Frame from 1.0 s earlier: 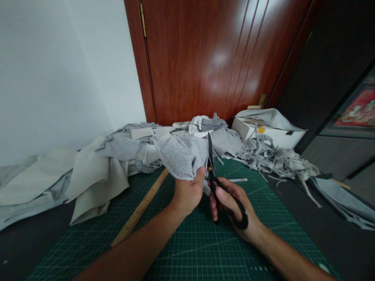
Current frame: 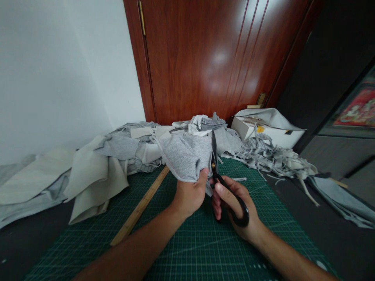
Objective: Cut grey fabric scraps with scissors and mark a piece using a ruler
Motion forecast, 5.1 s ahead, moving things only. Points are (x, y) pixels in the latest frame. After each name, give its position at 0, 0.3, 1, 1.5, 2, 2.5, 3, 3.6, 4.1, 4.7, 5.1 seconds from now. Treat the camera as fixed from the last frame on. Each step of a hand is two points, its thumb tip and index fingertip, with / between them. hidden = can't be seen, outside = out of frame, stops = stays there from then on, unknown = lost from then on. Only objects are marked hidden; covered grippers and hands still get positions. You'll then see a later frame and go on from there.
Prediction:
black scissors: (216, 176) (216, 177) (217, 176) (218, 175) (221, 174) (222, 173) (222, 172) (222, 172) (223, 171) (235, 165) (229, 165)
grey fabric piece: (186, 158) (187, 157) (188, 157) (190, 158) (193, 159) (195, 161) (195, 161) (195, 161) (190, 155) (207, 166) (202, 170)
left hand: (205, 168)/(205, 165) (205, 168)/(204, 168) (206, 169)/(207, 166) (207, 170)/(208, 168) (210, 174)/(210, 178) (217, 174)/(215, 191) (219, 174)/(217, 194) (215, 176)/(216, 192) (209, 169)/(208, 167) (198, 190)/(200, 188) (192, 188)/(195, 184)
right hand: (215, 185)/(215, 193) (214, 186)/(214, 191) (212, 188)/(213, 190) (212, 185)/(214, 190) (216, 180)/(214, 186) (218, 180)/(215, 188) (221, 179)/(217, 192) (217, 177)/(218, 191) (215, 177)/(216, 181) (235, 160)/(232, 175) (223, 175)/(227, 179)

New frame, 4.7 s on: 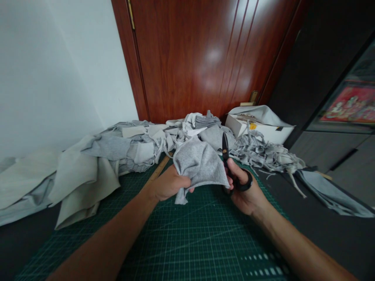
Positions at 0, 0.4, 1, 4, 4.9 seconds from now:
black scissors: (227, 162) (221, 162) (231, 159) (243, 152) (246, 151)
grey fabric piece: (199, 164) (195, 168) (205, 166) (197, 170) (203, 172)
left hand: (191, 188)/(193, 186) (185, 186)/(187, 182) (219, 188)/(216, 195) (200, 183)/(198, 173) (207, 186)/(210, 160)
right hand: (227, 157)/(225, 172) (215, 172)/(220, 176) (220, 163)/(227, 167) (229, 161)/(232, 159) (229, 162)/(237, 156)

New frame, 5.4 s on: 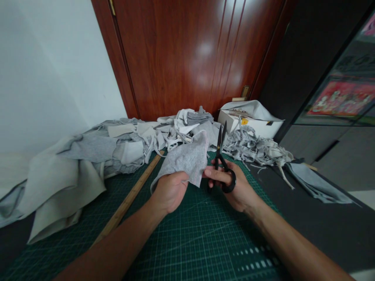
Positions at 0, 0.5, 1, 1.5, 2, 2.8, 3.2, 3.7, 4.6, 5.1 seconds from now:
black scissors: (219, 155) (215, 157) (212, 158) (211, 159) (191, 177) (179, 188) (183, 184) (189, 177) stops
grey fabric piece: (185, 162) (186, 160) (183, 167) (180, 167) (141, 148) (142, 148) (145, 148) (148, 149) (152, 150) (152, 149)
left hand: (197, 176)/(198, 158) (195, 179)/(190, 179) (205, 172)/(203, 164) (201, 166)/(199, 162) (162, 139)/(156, 128) (163, 136)/(154, 131) (168, 139)/(162, 137) unknown
right hand: (204, 173)/(211, 163) (201, 178)/(212, 165) (198, 182)/(208, 164) (197, 180)/(206, 167) (185, 198)/(186, 189) (173, 217)/(177, 202) (175, 210)/(179, 195) (183, 196)/(185, 188) (181, 199)/(185, 191) (179, 201)/(184, 192)

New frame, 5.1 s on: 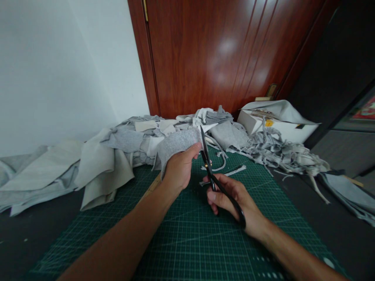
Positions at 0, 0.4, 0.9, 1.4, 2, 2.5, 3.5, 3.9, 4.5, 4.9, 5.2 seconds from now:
grey fabric piece: (178, 143) (179, 142) (179, 141) (179, 142) (181, 139) (182, 138) (186, 141) (179, 142) (180, 138) stops
left hand: (202, 143)/(195, 155) (202, 144)/(195, 155) (203, 145)/(196, 156) (203, 145)/(197, 156) (203, 145)/(200, 153) (204, 146)/(201, 154) (207, 151)/(207, 160) (201, 141)/(194, 146) (199, 143)/(192, 151) (197, 143)/(193, 156) (196, 144)/(192, 159)

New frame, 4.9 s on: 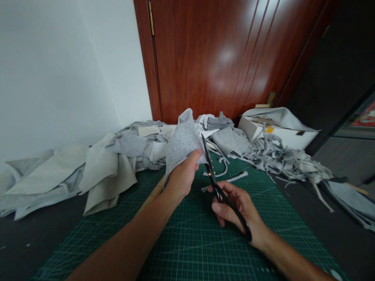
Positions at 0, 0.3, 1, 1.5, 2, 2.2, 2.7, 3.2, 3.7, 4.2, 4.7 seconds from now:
grey fabric piece: (183, 143) (184, 143) (182, 143) (182, 144) (174, 149) (173, 149) (174, 149) (178, 143) (179, 143) (181, 146) (181, 146)
left hand: (200, 149)/(196, 161) (199, 150)/(195, 164) (199, 149)/(199, 161) (198, 148)/(197, 157) (195, 139)/(195, 135) (196, 139)/(192, 132) (195, 142)/(185, 128) (199, 144)/(191, 132) (200, 145)/(197, 140) (205, 146)/(209, 151) (205, 147)/(210, 154)

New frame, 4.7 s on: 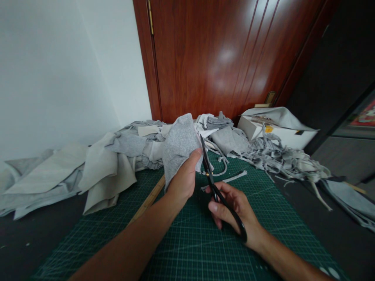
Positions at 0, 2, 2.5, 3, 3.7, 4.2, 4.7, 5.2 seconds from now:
left hand: (205, 146)/(209, 153) (208, 151)/(215, 164) (210, 151)/(216, 165) (204, 148)/(202, 144) (204, 145)/(203, 138) (199, 144)/(194, 132) (200, 145)/(192, 130) (201, 144)/(195, 133)
right hand: (206, 203)/(208, 195) (208, 199)/(209, 194) (208, 196)/(209, 194) (207, 197)/(210, 193) (205, 203)/(209, 197) (203, 208)/(209, 198) (203, 210)/(208, 198) (204, 212)/(207, 197)

